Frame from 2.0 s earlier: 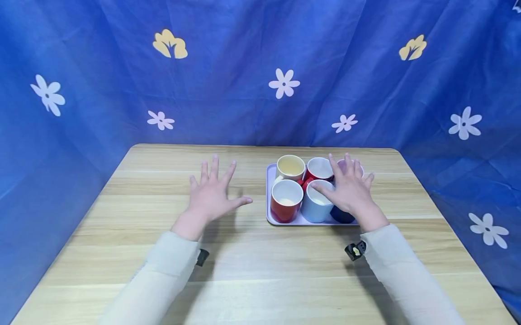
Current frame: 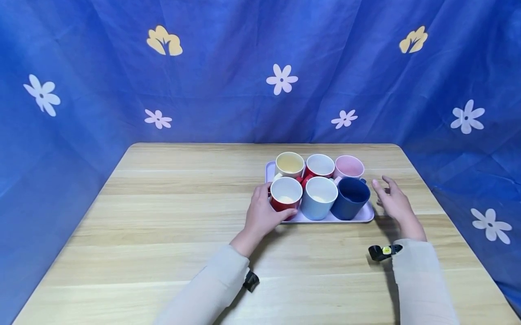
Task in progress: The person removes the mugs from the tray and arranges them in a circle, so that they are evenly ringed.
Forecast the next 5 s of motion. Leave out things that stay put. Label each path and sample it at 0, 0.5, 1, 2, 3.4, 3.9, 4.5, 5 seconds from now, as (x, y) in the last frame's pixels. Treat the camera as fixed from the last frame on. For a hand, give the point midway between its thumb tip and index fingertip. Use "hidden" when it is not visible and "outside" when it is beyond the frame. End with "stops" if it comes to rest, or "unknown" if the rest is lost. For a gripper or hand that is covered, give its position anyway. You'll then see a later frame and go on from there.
red mug with white interior: (286, 197) (286, 196) (286, 194) (242, 171) (194, 155) (198, 157) (200, 160) (201, 161)
left hand: (271, 197) (272, 196) (271, 193) (229, 169) (180, 153) (183, 153) stops
right hand: (367, 179) (359, 196) (358, 200) stops

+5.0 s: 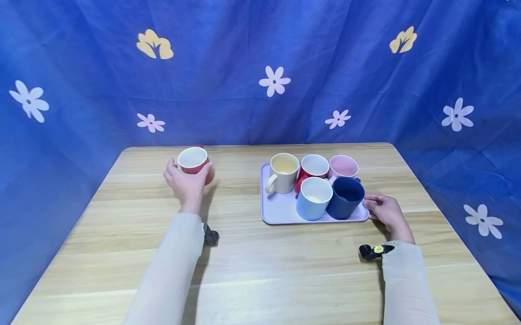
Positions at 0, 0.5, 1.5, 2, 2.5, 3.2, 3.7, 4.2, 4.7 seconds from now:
left hand: (177, 160) (180, 150) (235, 164) (269, 177) (290, 186) (301, 194) (303, 193) (303, 193) (303, 180)

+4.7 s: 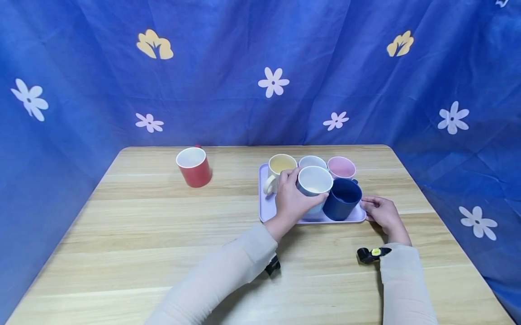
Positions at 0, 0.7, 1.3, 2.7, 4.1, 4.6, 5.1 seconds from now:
light blue mug: (313, 190) (294, 166) (253, 145) (158, 141) (154, 171) (162, 176) (165, 177)
left hand: (301, 181) (283, 158) (238, 136) (140, 129) (132, 162) (141, 168) (143, 170)

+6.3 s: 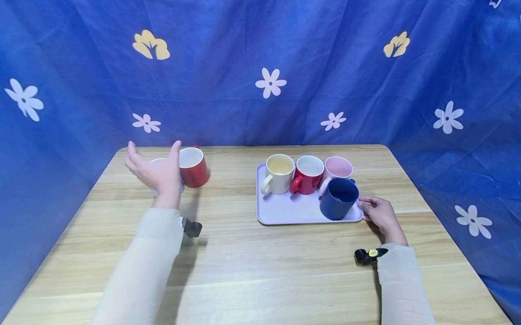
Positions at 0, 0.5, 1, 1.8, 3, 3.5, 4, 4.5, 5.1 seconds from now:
dark navy mug: (339, 199) (339, 199) (339, 199) (339, 199) (340, 198) (340, 199) (339, 197) (340, 186) (314, 159)
left hand: (139, 139) (198, 142) (245, 153) (296, 175) (327, 193) (329, 192) (328, 192) (330, 179) (302, 151)

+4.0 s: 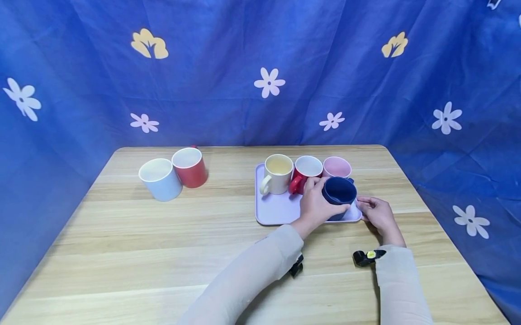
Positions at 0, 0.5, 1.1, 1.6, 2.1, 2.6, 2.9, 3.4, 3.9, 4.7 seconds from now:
dark navy mug: (338, 197) (339, 186) (312, 159) (274, 149) (242, 148) (230, 163) (225, 170) (221, 174) (218, 175) (215, 172)
left hand: (327, 192) (328, 180) (301, 151) (262, 141) (229, 139) (216, 156) (212, 164) (208, 168) (205, 169) (200, 168)

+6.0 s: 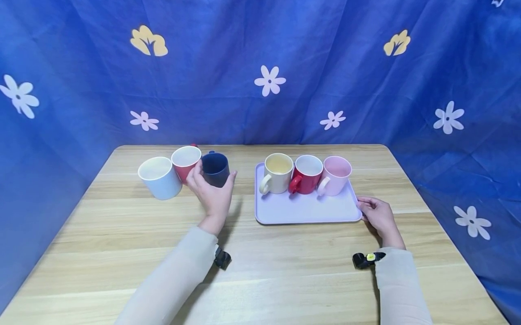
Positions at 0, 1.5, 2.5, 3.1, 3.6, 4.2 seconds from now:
cream mug: (278, 172) (278, 172) (278, 173) (276, 180) (273, 193) (265, 197)
left hand: (204, 167) (252, 183) (253, 182) (245, 188) (238, 196) (226, 202)

